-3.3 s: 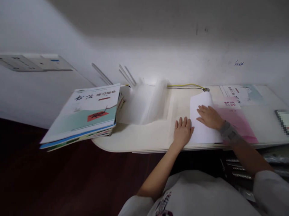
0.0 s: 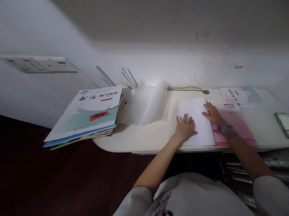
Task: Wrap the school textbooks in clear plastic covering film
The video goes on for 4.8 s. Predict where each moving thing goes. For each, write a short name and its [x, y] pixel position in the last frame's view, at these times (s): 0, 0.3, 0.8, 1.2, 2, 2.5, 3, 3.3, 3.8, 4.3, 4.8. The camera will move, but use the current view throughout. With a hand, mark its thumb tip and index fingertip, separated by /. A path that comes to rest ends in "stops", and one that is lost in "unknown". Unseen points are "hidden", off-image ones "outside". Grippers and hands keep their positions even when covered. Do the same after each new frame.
pink history workbook: [213, 123] [212, 123] [212, 123] [212, 124] [214, 124] [216, 123] [212, 125] [209, 127] [204, 127] [205, 126] [207, 126]
clear plastic book cover: [175, 120] [174, 120] [174, 120] [174, 120] [187, 118] [213, 121] [211, 123] [209, 127] [204, 127] [205, 126] [207, 125]
left hand: [198, 132]/[195, 122] [204, 134]/[199, 121] [201, 132]/[197, 121] [200, 133]/[196, 121] [176, 118]/[170, 107] [205, 119]/[197, 107] [212, 123]/[204, 113] [212, 129]/[202, 118] [189, 111]/[186, 109] [198, 114]/[199, 108] [192, 117]/[188, 110]
right hand: [202, 113]/[203, 105] [201, 115]/[201, 107] [201, 114]/[203, 106] [198, 119]/[200, 109] [196, 150]/[194, 131] [223, 138]/[222, 131] [239, 124]/[238, 118] [233, 122]/[230, 116] [221, 112]/[217, 109] [213, 113]/[210, 108] [216, 119]/[216, 113]

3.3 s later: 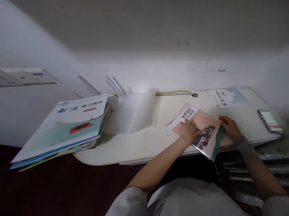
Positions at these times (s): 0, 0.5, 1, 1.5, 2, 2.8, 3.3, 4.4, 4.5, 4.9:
pink history workbook: [199, 129] [194, 129] [194, 128] [196, 128] [196, 127] [195, 128] [197, 118] [229, 97] [229, 97] [226, 99]
clear plastic book cover: [199, 129] [194, 129] [194, 128] [196, 128] [196, 127] [195, 128] [197, 118] [229, 97] stops
left hand: [202, 130]/[192, 121] [178, 115]/[176, 113] [187, 117]/[188, 111] [182, 121]/[178, 114] [178, 116]/[177, 110] [172, 120]/[172, 122] [174, 123]/[173, 119] [216, 97]/[215, 97] unknown
right hand: [221, 122]/[219, 116] [210, 113]/[206, 111] [202, 115]/[199, 111] [205, 121]/[205, 114] [208, 116]/[207, 110] [207, 116]/[206, 110] [230, 117]/[227, 112] [233, 122]/[231, 118] stops

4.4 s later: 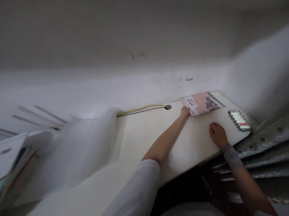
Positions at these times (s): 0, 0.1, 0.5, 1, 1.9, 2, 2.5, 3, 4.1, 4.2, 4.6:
pink history workbook: [203, 104] [202, 105] [198, 110] stops
clear plastic book cover: hidden hidden hidden [89, 146] [73, 153] [129, 140] [157, 151] [156, 154] [163, 151] stops
white and teal calligraphy textbook: [10, 153] [10, 153] [10, 153] [10, 153] [10, 153] [10, 153] [10, 153] [10, 153] outside outside outside
right hand: [211, 129]/[209, 125] [211, 129]/[209, 125] [211, 129]/[210, 125] [201, 133]/[201, 128] [170, 153]/[167, 145] [172, 145]/[167, 139] [188, 138]/[187, 133] [197, 129]/[198, 120] [162, 189]/[156, 171] [165, 181]/[161, 165] [185, 162]/[180, 151]

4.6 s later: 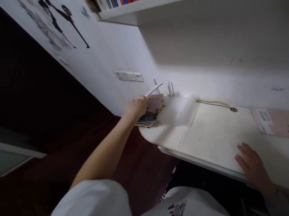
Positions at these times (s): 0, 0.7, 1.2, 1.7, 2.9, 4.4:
white and teal calligraphy textbook: [150, 93] [198, 118] [200, 129] [200, 133] [201, 132] [213, 134]
left hand: [144, 103]/[143, 102] [183, 123]/[183, 115] [188, 129]/[188, 125] [184, 133]/[181, 127] [187, 135]/[184, 129] [244, 168]/[243, 153]
right hand: [238, 160]/[236, 149] [246, 159]/[248, 151] stops

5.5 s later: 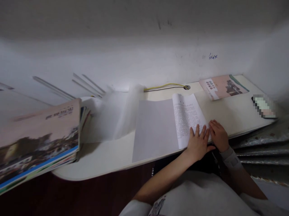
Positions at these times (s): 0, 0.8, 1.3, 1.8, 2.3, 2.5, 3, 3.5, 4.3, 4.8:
white and teal calligraphy textbook: [175, 125] [176, 127] [176, 126] [174, 125] [177, 124] [177, 124] [178, 124] [179, 124] [181, 122] [183, 122]
left hand: [216, 148]/[210, 130] [195, 109]/[194, 105] [197, 108]/[197, 103] [199, 141]/[196, 124] [203, 137]/[201, 121] [203, 137]/[201, 121] [207, 137]/[204, 121] [207, 138]/[205, 120] [205, 134]/[201, 118] [208, 135]/[204, 119]
right hand: [211, 128]/[208, 123] [208, 129]/[206, 125] [209, 129]/[206, 124] [208, 130]/[206, 124] [209, 134]/[206, 124] [209, 134]/[207, 124] [209, 135]/[207, 124] [213, 131]/[209, 123] [213, 129]/[209, 120] [213, 128]/[209, 120]

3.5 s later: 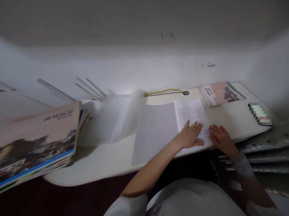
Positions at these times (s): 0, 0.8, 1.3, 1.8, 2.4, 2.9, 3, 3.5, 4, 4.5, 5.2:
white and teal calligraphy textbook: [177, 128] [179, 127] [182, 126] [184, 126] [185, 126] [187, 125] [186, 125] [185, 125] [186, 126] stops
right hand: [211, 137]/[207, 129] [211, 134]/[207, 125] [211, 134]/[207, 125] [211, 135]/[206, 127] [211, 134]/[207, 126] [213, 133]/[209, 126] [213, 133]/[209, 126] [205, 134]/[202, 127] [205, 135]/[203, 127] [200, 136]/[198, 127] [201, 135]/[199, 127]

